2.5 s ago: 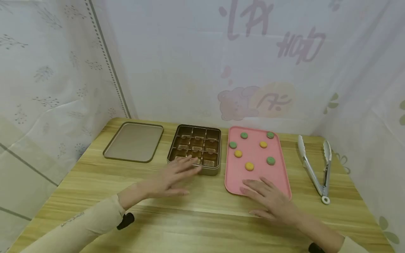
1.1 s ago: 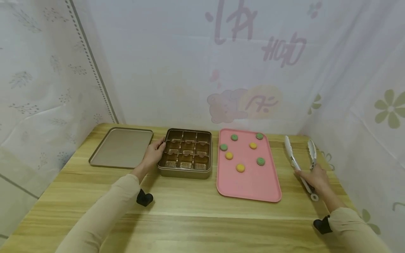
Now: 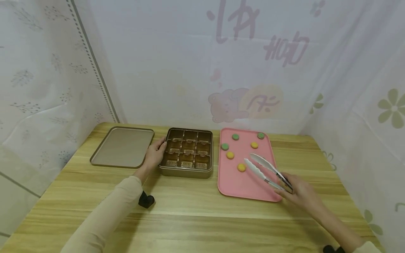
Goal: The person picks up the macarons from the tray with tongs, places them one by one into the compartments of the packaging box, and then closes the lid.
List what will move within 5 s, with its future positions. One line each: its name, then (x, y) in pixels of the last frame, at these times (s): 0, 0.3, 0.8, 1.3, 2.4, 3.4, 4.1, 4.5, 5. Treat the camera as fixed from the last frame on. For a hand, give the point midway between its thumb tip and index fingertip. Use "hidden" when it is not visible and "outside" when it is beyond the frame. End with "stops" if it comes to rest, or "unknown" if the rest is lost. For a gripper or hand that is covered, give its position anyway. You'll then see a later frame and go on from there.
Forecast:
white-tipped metal tongs: (271, 175) (268, 180) (265, 181) (263, 178) (224, 165) (226, 163) (250, 167) stops
yellow macaron: (241, 167) (241, 167) (242, 167) (240, 163) (201, 159) (201, 167) stops
right hand: (273, 185) (272, 188) (269, 188) (266, 186) (229, 172) (231, 172) (254, 177) (253, 173) (253, 173)

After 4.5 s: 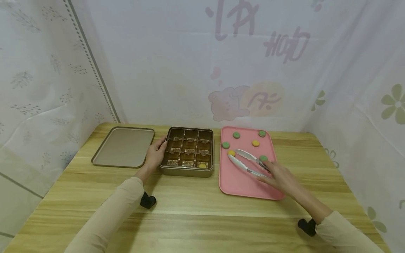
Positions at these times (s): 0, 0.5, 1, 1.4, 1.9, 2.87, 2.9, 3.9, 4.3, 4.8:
white-tipped metal tongs: (251, 165) (251, 165) (252, 163) (242, 156) (214, 162) (208, 163) (208, 163) (268, 154) (274, 154) (273, 154)
yellow macaron: (232, 153) (232, 153) (233, 151) (221, 143) (190, 154) hidden hidden (187, 165) stops
right hand: (254, 171) (254, 171) (255, 170) (245, 167) (218, 170) (211, 169) (211, 169) (272, 168) (279, 167) (277, 165)

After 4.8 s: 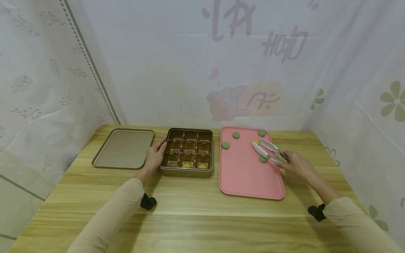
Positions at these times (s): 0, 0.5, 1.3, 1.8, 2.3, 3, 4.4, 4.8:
white-tipped metal tongs: (272, 153) (272, 153) (263, 148) (227, 153) (199, 161) (190, 162) (202, 162) (249, 167)
yellow macaron: (256, 143) (256, 142) (246, 136) (206, 143) (176, 153) (169, 158) (171, 165) (171, 165)
right hand: (277, 164) (276, 163) (266, 161) (232, 163) (203, 167) (193, 165) (206, 169) (251, 178)

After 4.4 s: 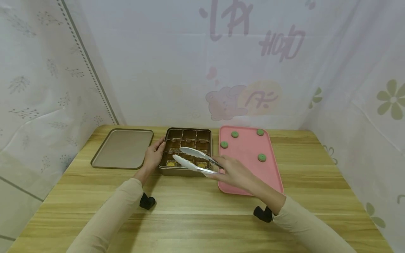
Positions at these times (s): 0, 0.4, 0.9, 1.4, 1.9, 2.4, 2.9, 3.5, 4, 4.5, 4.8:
white-tipped metal tongs: (201, 162) (248, 166) (283, 172) (282, 171) (281, 171) (266, 163) (233, 151) (220, 152) (220, 151) (225, 151) (234, 150)
green macaron: (262, 157) (262, 157) (262, 157) (262, 157) (261, 158) (246, 150) (212, 141) (201, 144) (202, 148) (202, 152) (202, 152)
right hand: (205, 168) (249, 176) (287, 184) (288, 183) (286, 182) (271, 175) (238, 164) (224, 161) (222, 158) (227, 160) (237, 161)

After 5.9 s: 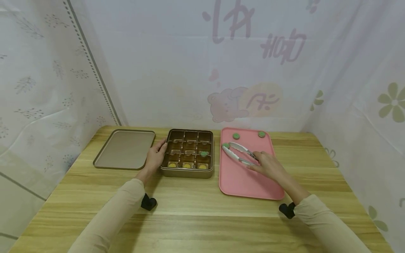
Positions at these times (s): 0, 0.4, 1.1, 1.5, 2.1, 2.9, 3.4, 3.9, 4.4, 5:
white-tipped metal tongs: (244, 155) (243, 155) (240, 149) (222, 149) (209, 153) (209, 153) (245, 148) (253, 149) stops
green macaron: (226, 145) (227, 145) (222, 139) (202, 140) (188, 146) (188, 150) stops
right hand: (247, 166) (247, 165) (243, 161) (226, 160) (210, 159) (210, 159) (247, 162) (254, 160) (253, 157) (253, 156)

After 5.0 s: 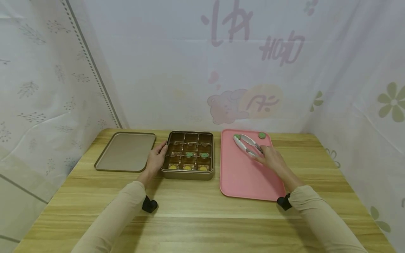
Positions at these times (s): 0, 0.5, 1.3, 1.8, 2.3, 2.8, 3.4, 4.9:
white-tipped metal tongs: (251, 148) (246, 144) (223, 144) (222, 145) (224, 144) (263, 145) (273, 146) (271, 145)
green macaron: (237, 137) (232, 132) (205, 134) (203, 141) (205, 144) stops
right hand: (253, 157) (248, 154) (225, 154) (223, 153) (226, 152) (263, 153) (276, 155) (273, 154)

